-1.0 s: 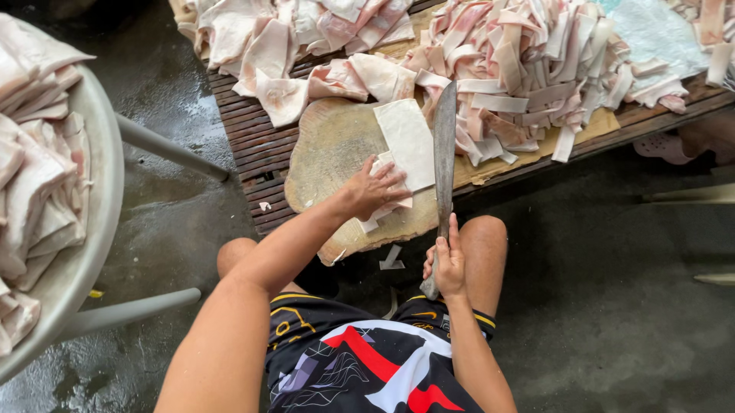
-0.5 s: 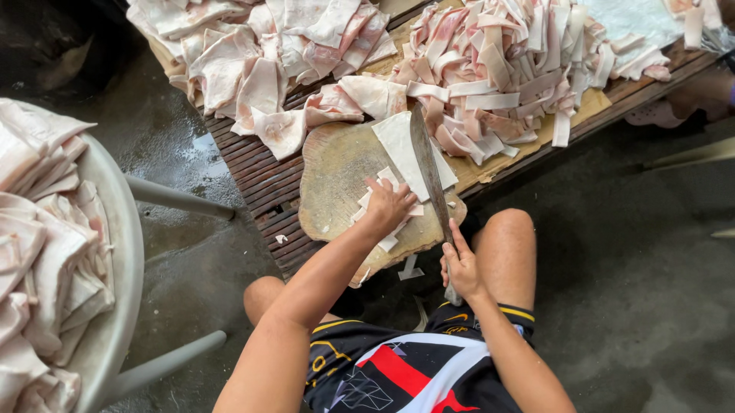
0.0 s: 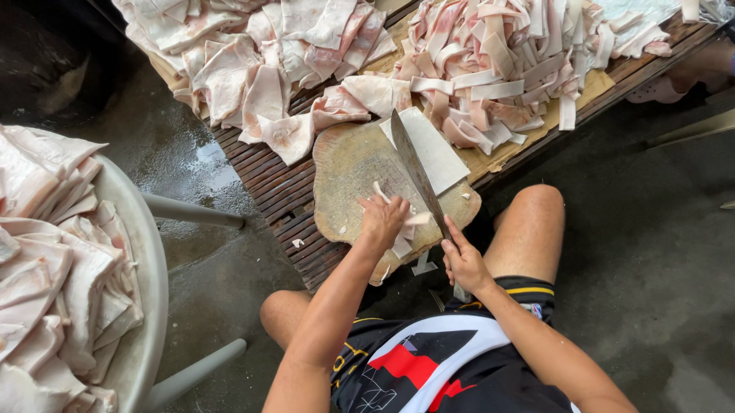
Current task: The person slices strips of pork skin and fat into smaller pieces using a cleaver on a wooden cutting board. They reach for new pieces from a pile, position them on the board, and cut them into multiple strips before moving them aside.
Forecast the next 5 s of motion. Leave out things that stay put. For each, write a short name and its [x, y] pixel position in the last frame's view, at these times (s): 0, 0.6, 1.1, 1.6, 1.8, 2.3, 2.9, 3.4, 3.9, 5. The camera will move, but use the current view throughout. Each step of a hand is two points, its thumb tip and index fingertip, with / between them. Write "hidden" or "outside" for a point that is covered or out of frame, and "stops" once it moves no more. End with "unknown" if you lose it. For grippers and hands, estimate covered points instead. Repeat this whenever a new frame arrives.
long steel cleaver knife: [427, 193] [417, 195] [418, 206] [466, 144] [542, 45] [544, 43] [419, 194] [425, 148] [414, 191] [395, 218]
bunch of pork skin strips: [401, 224] [392, 222] [389, 219] [448, 119] outside hidden hidden hidden hidden hidden
white rectangular pork skin slab: [427, 154] [427, 154] [427, 154] [427, 154] [427, 154] [411, 134] [373, 208] [369, 220] [363, 222] [372, 231]
left hand: [387, 238]/[401, 203] [394, 256]/[425, 212] [386, 221]/[392, 209] [444, 123]/[440, 110] outside [398, 144]/[379, 120] [351, 205]/[350, 199] [341, 223]/[343, 213] [340, 224]/[343, 213] [352, 223]/[349, 216]
right hand: [444, 244]/[446, 216] [436, 247]/[437, 219] [437, 250]/[437, 224] [475, 206]/[479, 180] [527, 100]/[544, 75] [528, 106]/[551, 79] [446, 245]/[443, 215] [464, 246]/[461, 216] [446, 247]/[442, 221] [437, 267]/[436, 247]

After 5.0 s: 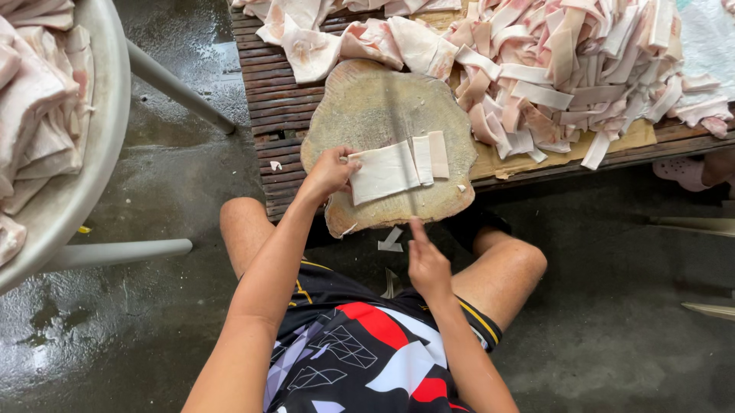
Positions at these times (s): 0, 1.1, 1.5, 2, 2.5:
long steel cleaver knife: [407, 178] [396, 179] [428, 137] [416, 179] [475, 122]
white rectangular pork skin slab: [382, 172] [371, 169] [366, 168] [375, 184] [375, 181]
left hand: [359, 164]/[359, 157] [347, 159]/[346, 157] [345, 158]/[345, 156] [375, 160]/[379, 146] [356, 166]/[353, 162]
right hand: [419, 246]/[431, 225] [405, 250]/[410, 222] [424, 256]/[439, 231] [421, 243]/[432, 215] [428, 262]/[446, 242]

